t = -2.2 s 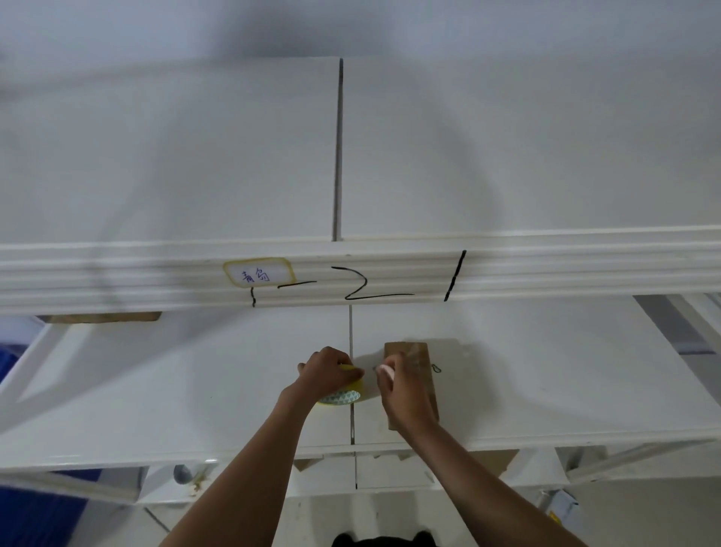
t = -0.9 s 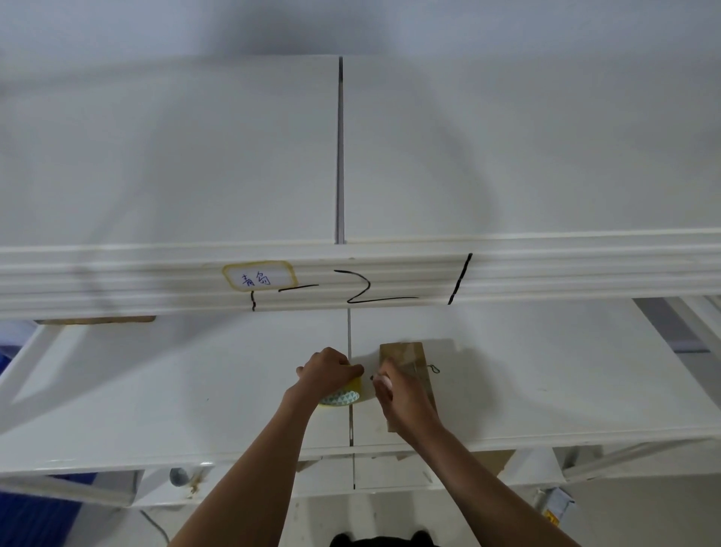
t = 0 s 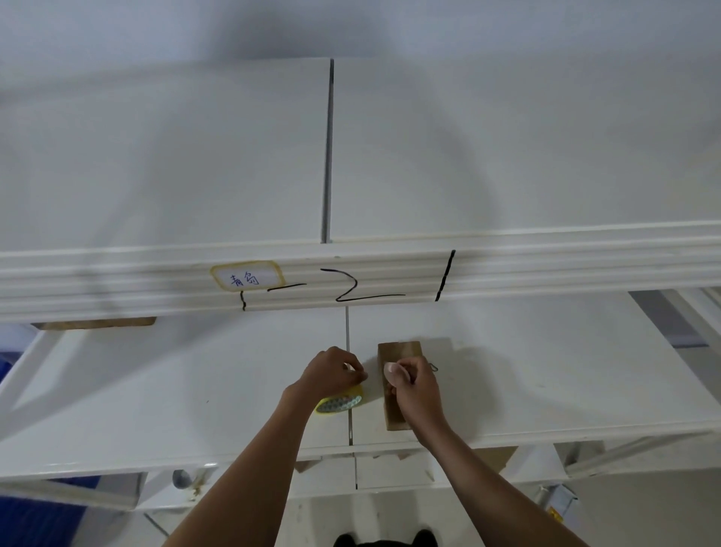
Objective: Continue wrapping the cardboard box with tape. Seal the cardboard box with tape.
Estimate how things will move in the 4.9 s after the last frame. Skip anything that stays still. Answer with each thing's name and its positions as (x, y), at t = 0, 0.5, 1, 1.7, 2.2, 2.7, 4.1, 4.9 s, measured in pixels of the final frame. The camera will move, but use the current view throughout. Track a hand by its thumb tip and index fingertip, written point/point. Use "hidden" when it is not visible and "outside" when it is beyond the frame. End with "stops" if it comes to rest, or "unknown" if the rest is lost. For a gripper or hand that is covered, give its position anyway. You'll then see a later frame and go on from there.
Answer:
yellow tape roll: (340, 397) (344, 409) (314, 413) (337, 397) (344, 400) (339, 402) (278, 511) (273, 494)
small pink box cutter: (395, 372) (397, 370) (402, 369) (451, 355) (475, 393) stops
left hand: (366, 373)/(360, 374) (367, 373)/(360, 373) (331, 380)/(327, 385) (341, 377)/(343, 367) (352, 388)/(350, 369) (348, 393)/(347, 373) (285, 484)/(272, 492) (277, 470)/(274, 476)
right hand: (391, 364)/(395, 365) (399, 365)/(400, 364) (405, 363)/(404, 361) (454, 349)/(457, 350) (471, 384)/(479, 393) (345, 363)/(354, 355) (288, 443)/(282, 448) (290, 425)/(288, 411)

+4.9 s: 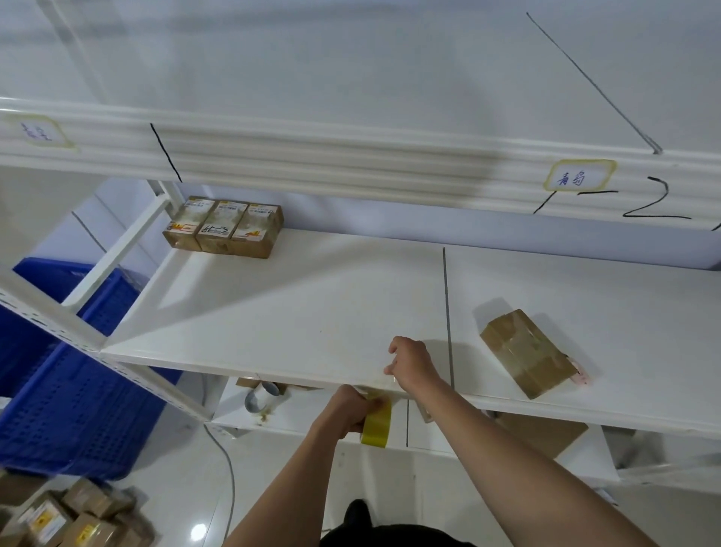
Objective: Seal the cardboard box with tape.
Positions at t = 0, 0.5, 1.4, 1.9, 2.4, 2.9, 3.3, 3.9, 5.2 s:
small cardboard box with shipping label: (527, 353) (527, 353) (527, 353) (524, 349) (537, 357) (545, 367) (562, 364) (589, 334) (558, 379)
left hand: (384, 400)/(378, 406) (378, 364)/(362, 385) (378, 340)/(374, 368) (483, 351)/(480, 356) (518, 366)/(516, 364) (524, 378)/(524, 379) (522, 346)/(531, 359) (536, 314)/(530, 317) (507, 337)/(511, 347)
right hand: (395, 365)/(393, 353) (398, 359)/(394, 359) (445, 344)/(440, 338) (535, 340)/(548, 327) (529, 354)/(547, 355) (531, 365)/(552, 359) (548, 366)/(568, 367) (576, 331)/(591, 332) (559, 378)/(564, 372)

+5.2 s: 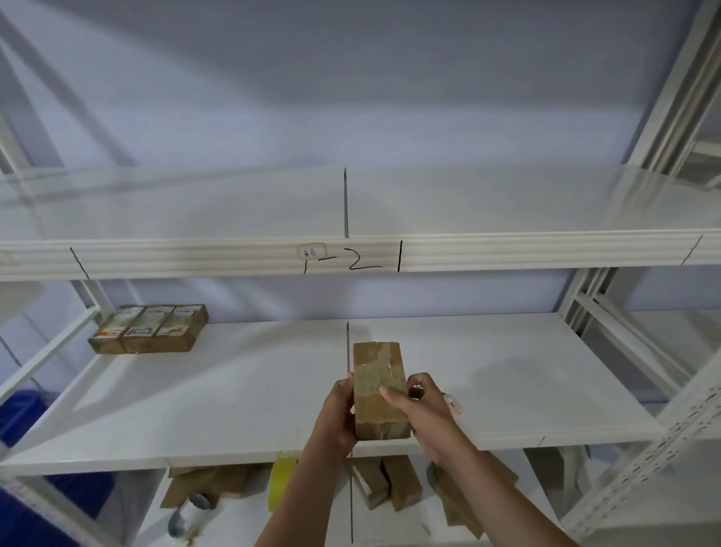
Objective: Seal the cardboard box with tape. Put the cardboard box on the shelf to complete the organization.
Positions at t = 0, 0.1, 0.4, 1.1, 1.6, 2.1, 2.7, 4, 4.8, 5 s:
small cardboard box with shipping label: (380, 389) (382, 383) (391, 377) (427, 340) (422, 350) (421, 355) (434, 348) (508, 340) (344, 370) (286, 372)
left hand: (358, 370)/(370, 381) (355, 380)/(360, 383) (378, 334)/(382, 357) (398, 336)/(398, 328) (410, 341)/(405, 326) (413, 330)/(408, 346) (419, 306)/(418, 325) (492, 324)/(474, 322) (317, 367)/(301, 350) (258, 373)/(252, 357)
right hand: (378, 388)/(397, 389) (380, 383)/(399, 371) (392, 366)/(397, 357) (421, 329)/(441, 346) (429, 325)/(415, 346) (430, 328)/(419, 360) (454, 305)/(429, 325) (512, 315)/(489, 312) (351, 347)/(344, 344) (298, 349)/(295, 347)

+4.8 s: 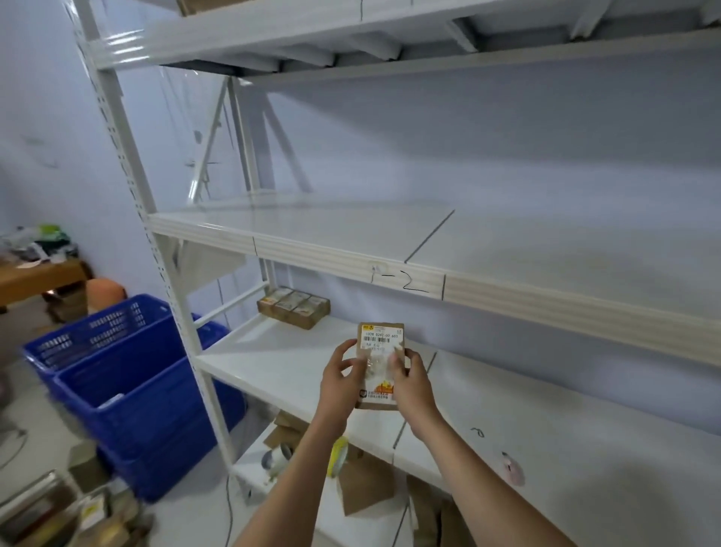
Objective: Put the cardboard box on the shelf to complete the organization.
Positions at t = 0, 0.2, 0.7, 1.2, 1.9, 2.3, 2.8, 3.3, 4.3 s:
small cardboard box with shipping label: (381, 365) (346, 354) (309, 336) (303, 340) (290, 344) (290, 342) (302, 332) (314, 321) (325, 311)
left hand: (362, 355)/(357, 340) (326, 347)/(327, 335) (291, 337)/(294, 325) (290, 337)/(294, 330) (278, 348)/(286, 340) (274, 355)/(286, 343) (288, 346)/(296, 332) (300, 329)/(307, 320) (313, 323)/(318, 308)
right hand: (394, 352)/(394, 350) (359, 341)/(361, 341) (319, 326)/(324, 328) (313, 330)/(315, 340) (291, 344)/(304, 341) (285, 360)/(298, 343) (295, 351)/(310, 334) (309, 337)/(323, 324) (321, 330)/(331, 315)

